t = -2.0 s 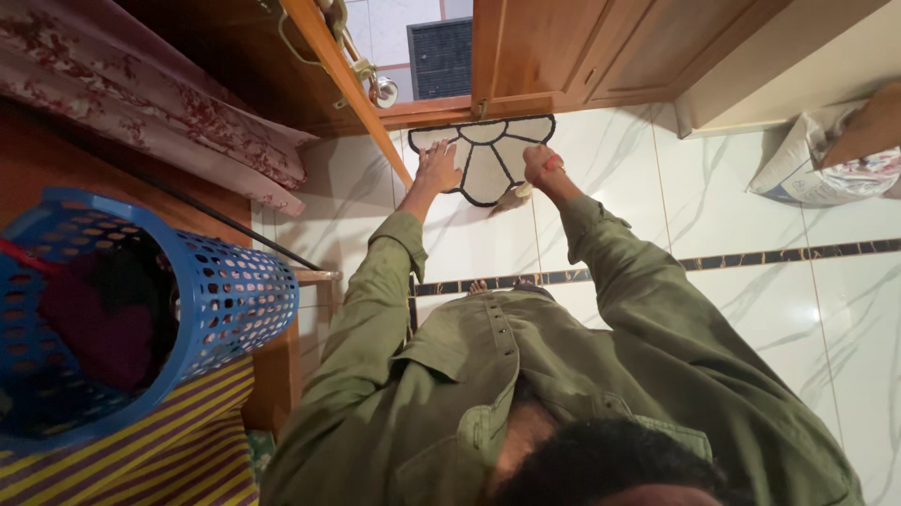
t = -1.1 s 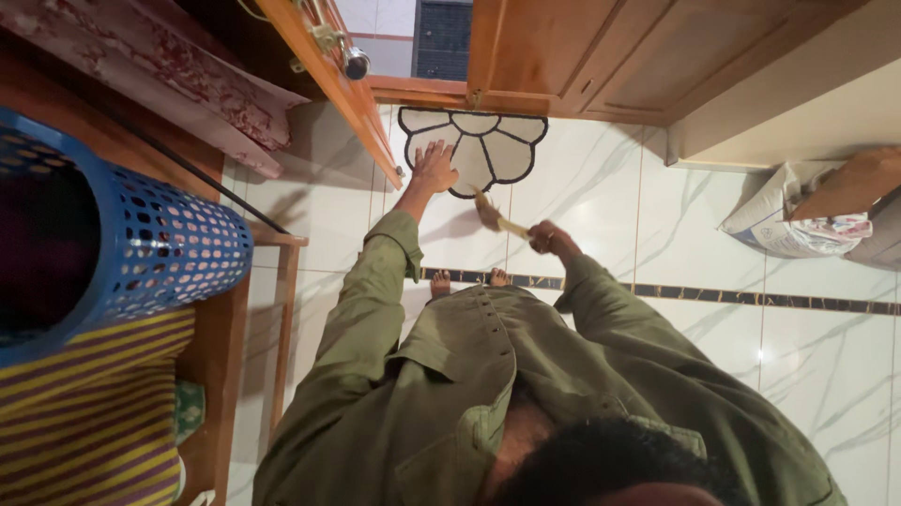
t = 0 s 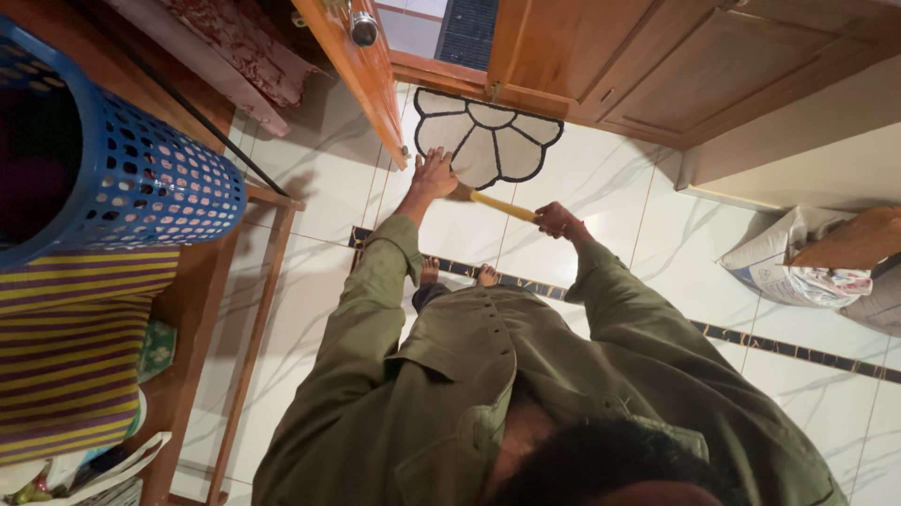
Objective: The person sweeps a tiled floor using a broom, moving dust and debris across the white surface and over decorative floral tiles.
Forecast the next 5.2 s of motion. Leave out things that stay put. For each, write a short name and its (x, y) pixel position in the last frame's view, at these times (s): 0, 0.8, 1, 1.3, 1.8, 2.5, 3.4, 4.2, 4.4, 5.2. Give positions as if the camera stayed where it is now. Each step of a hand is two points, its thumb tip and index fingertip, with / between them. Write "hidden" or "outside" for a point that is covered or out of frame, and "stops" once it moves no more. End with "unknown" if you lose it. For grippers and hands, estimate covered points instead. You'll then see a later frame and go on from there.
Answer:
grass broom with yellow handle: (490, 201) (501, 203) (502, 175) (534, 149) (488, 195) (502, 217) (488, 215) (516, 185) (491, 200) (503, 191)
left hand: (455, 175)/(449, 149) (461, 182)/(450, 155) (461, 181)/(452, 152) (466, 185)/(458, 156) (454, 191)/(449, 162) (445, 206)/(439, 177) (439, 204)/(433, 175) (456, 205)/(443, 180) (459, 207)/(445, 179) (468, 203)/(450, 180)
right hand: (530, 218)/(531, 213) (536, 216)/(538, 215) (545, 199)/(546, 193) (543, 188)/(544, 188) (523, 215)/(523, 212) (509, 229)/(512, 234) (506, 234)/(509, 240) (527, 208)/(530, 209) (526, 209)/(525, 209) (535, 194)/(535, 194)

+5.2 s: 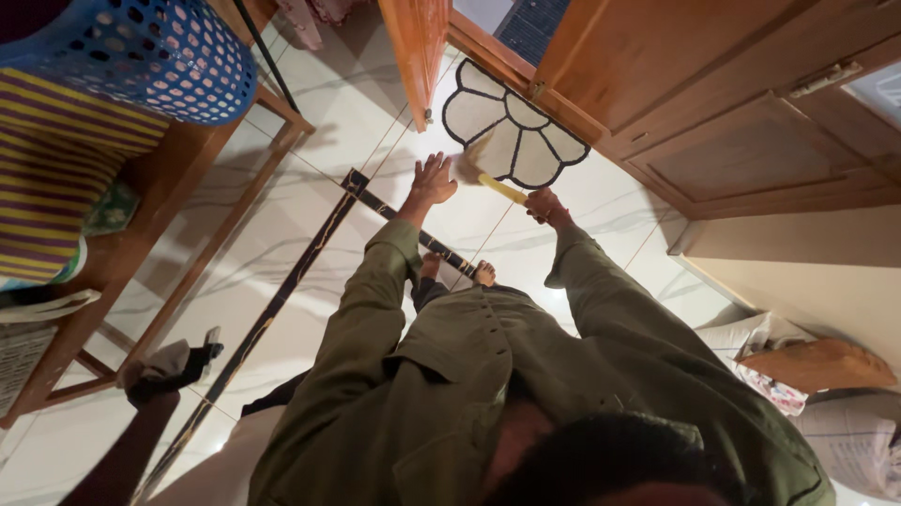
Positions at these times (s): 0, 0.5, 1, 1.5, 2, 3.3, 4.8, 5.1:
grass broom with yellow handle: (496, 184) (518, 128) (459, 197) (456, 206) (386, 215) (367, 234) (263, 325) (280, 351)
left hand: (457, 181)/(449, 153) (460, 188)/(449, 163) (443, 193)/(435, 172) (407, 219)/(396, 191) (362, 237)/(351, 209) (307, 288)/(287, 267) (266, 407)/(241, 407) (256, 432)/(232, 434)
right hand: (524, 199)/(525, 199) (533, 162)/(534, 165) (506, 211)/(503, 209) (479, 238)/(481, 235) (426, 235)/(426, 231) (390, 263)/(392, 257) (297, 325)/(302, 325) (297, 350)/(304, 346)

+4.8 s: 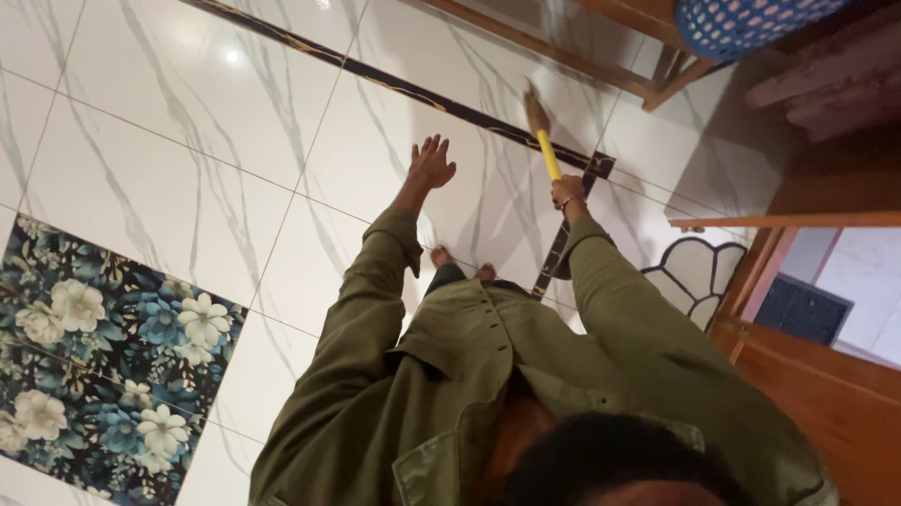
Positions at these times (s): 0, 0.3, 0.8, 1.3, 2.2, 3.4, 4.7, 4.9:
grass broom with yellow handle: (545, 143) (511, 163) (423, 117) (402, 154) (358, 170) (306, 175) (211, 94) (235, 56)
left hand: (456, 163)/(446, 135) (428, 159)/(416, 133) (364, 165)/(346, 142) (330, 175)/(311, 156) (303, 191)/(279, 182) (286, 184)/(258, 181) (219, 188)/(195, 186) (211, 185)/(188, 184)
right hand: (551, 178)/(548, 181) (518, 181)/(519, 185) (451, 144)/(451, 147) (412, 162)/(416, 166) (369, 179)/(377, 183) (334, 157)/(340, 158) (254, 93)/(255, 97) (269, 75)/(275, 78)

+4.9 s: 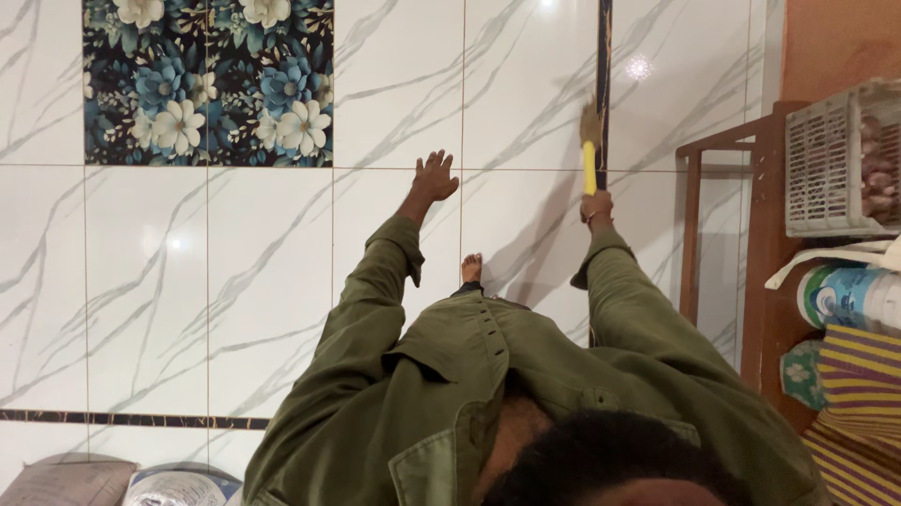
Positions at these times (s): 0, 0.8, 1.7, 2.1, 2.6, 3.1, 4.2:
grass broom with yellow handle: (590, 155) (531, 106) (485, 92) (595, 74) (493, 84) (605, 32) (591, 39)
left hand: (459, 178)/(451, 151) (454, 149)/(445, 123) (467, 116)/(457, 90) (472, 99)/(462, 75) (476, 81)/(465, 57) (489, 72)/(479, 50) (497, 59)/(485, 38)
right hand: (583, 190)/(581, 194) (548, 150)/(547, 148) (528, 125)/(526, 123) (580, 109)/(588, 114) (524, 108)/(525, 113) (592, 74)/(596, 83) (590, 71)/(598, 75)

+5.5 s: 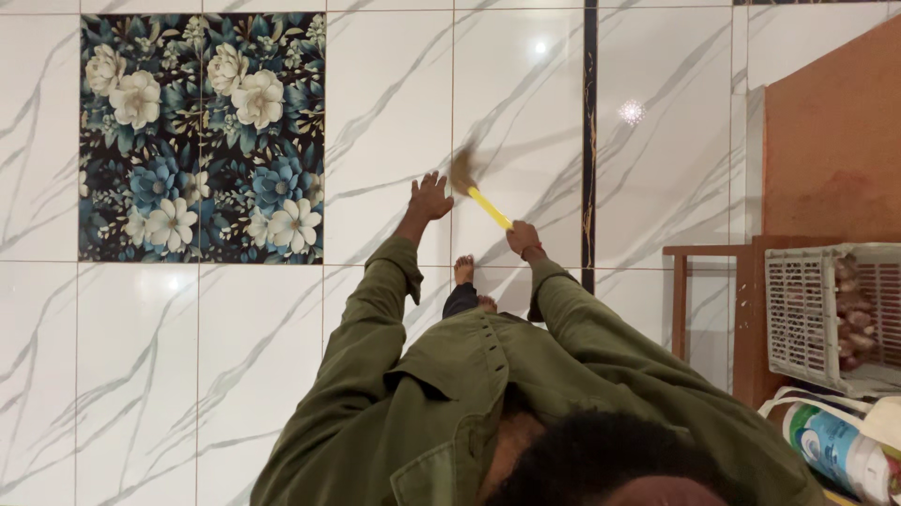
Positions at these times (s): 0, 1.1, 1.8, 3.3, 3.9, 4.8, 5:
grass broom with yellow handle: (481, 200) (462, 160) (498, 157) (510, 41) (481, 81) (515, 60) (472, 42)
left hand: (455, 197)/(445, 171) (451, 170)/(443, 145) (440, 149)/(431, 125) (450, 86)/(439, 65) (460, 66)/(449, 46) (470, 40)/(458, 21) (465, 40)/(454, 18)
right hand: (504, 224)/(510, 226) (496, 190)/(502, 191) (509, 183)/(512, 187) (536, 81)/(541, 82) (503, 100)/(508, 107) (529, 82)/(535, 86) (511, 63)/(517, 67)

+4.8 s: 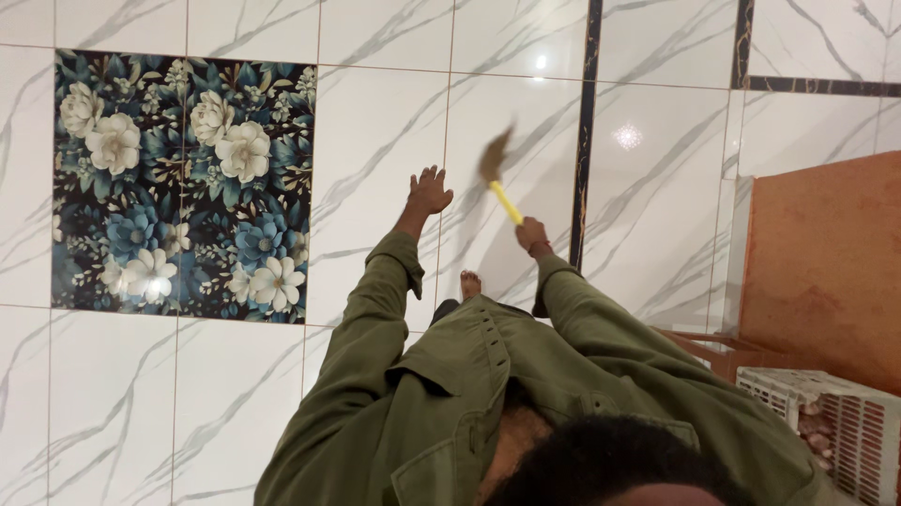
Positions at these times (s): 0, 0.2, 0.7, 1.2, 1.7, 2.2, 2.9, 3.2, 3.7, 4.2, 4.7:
grass broom with yellow handle: (501, 194) (458, 184) (547, 146) (439, 150) (509, 108) (419, 134) (393, 148) (363, 113) (332, 114) (272, 50) (221, 59)
left hand: (454, 191)/(443, 164) (450, 189)/(439, 161) (434, 181)/(424, 156) (409, 161)/(399, 136) (387, 141)/(378, 116) (382, 129)/(376, 104) (329, 141)/(321, 117) (303, 141)/(297, 117) (249, 100)/(243, 75) (209, 85)/(201, 64) (167, 75)/(152, 59)
right hand: (514, 219)/(520, 221) (495, 209)/(502, 211) (549, 183)/(556, 187) (471, 178)/(477, 181) (512, 148)/(519, 152) (443, 159)/(450, 164) (405, 168)/(414, 171) (385, 155)/(393, 159) (345, 137)/(355, 140) (294, 87)/(303, 89) (248, 70)/(259, 73)

